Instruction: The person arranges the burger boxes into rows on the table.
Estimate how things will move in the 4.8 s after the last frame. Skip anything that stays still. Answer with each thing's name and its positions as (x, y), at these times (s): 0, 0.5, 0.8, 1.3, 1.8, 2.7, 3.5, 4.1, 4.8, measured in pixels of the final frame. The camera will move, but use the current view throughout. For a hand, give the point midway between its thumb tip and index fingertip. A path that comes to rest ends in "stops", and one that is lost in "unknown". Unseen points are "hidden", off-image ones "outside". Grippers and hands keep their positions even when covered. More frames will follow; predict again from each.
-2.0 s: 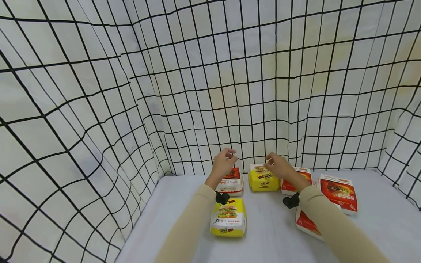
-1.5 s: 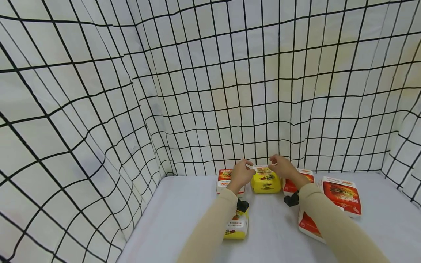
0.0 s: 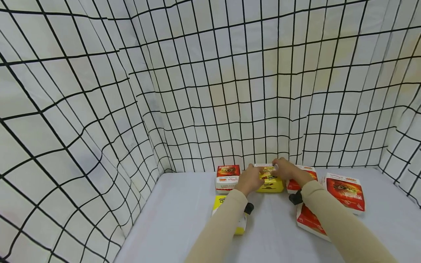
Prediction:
right hand: (263, 168) (263, 170) (265, 171) (266, 175) (266, 177) (263, 171) stops

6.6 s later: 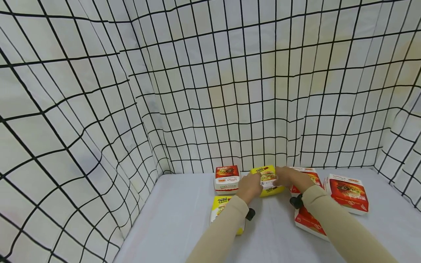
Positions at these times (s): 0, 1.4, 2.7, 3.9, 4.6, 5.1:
red and white burger box: (316, 220) (316, 220) (316, 220) (315, 216) (304, 217) (296, 215)
left hand: (253, 182) (250, 180) (293, 200) (295, 210) (287, 210) (280, 207)
right hand: (266, 178) (265, 179) (298, 181) (307, 200) (295, 201) (290, 201)

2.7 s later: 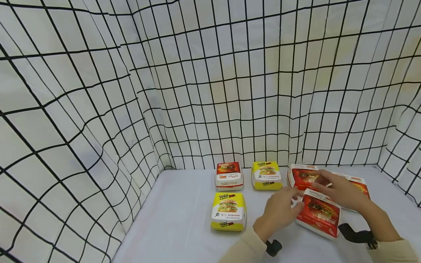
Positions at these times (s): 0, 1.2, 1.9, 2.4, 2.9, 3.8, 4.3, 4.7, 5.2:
red and white burger box: (318, 213) (317, 214) (305, 215) (298, 213) (296, 213) stops
left hand: (294, 198) (296, 208) (289, 208) (281, 205) (276, 200) (272, 197) (271, 196) (271, 196) (281, 205)
right hand: (301, 179) (309, 198) (296, 199) (292, 199) stops

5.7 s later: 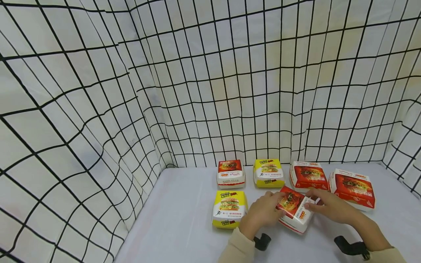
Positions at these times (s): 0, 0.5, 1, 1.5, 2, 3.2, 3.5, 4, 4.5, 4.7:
red and white burger box: (294, 210) (291, 208) (288, 207) (287, 207) (285, 207) (280, 206) stops
left hand: (278, 202) (271, 199) (266, 197) (267, 194) (266, 194) (262, 193) stops
right hand: (294, 202) (295, 204) (293, 207) (291, 201) (287, 201) (281, 201) stops

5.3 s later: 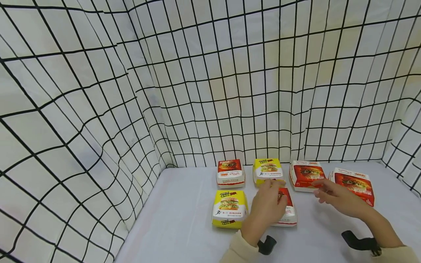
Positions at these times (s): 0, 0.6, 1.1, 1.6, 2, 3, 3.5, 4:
left hand: (278, 189) (324, 200) (340, 204) (337, 198) (340, 199) (342, 203) (343, 203) (337, 204)
right hand: (303, 189) (340, 174) (354, 175) (357, 176) (357, 178) (362, 191) (366, 197) (372, 203)

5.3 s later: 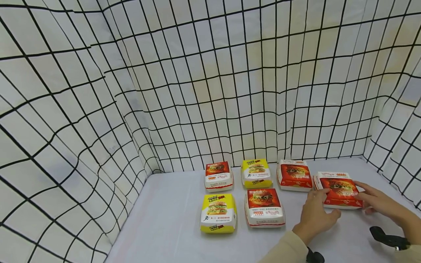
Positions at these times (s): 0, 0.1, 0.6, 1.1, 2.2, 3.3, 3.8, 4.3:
red and white burger box: (338, 190) (338, 190) (340, 197) (340, 199) (339, 207) (340, 211) stops
left hand: (327, 199) (327, 199) (323, 200) (317, 199) (322, 202) (319, 204) (315, 202) (316, 202)
right hand: (344, 186) (344, 189) (350, 202) (353, 181) (343, 192) (339, 193) (340, 199) (341, 197)

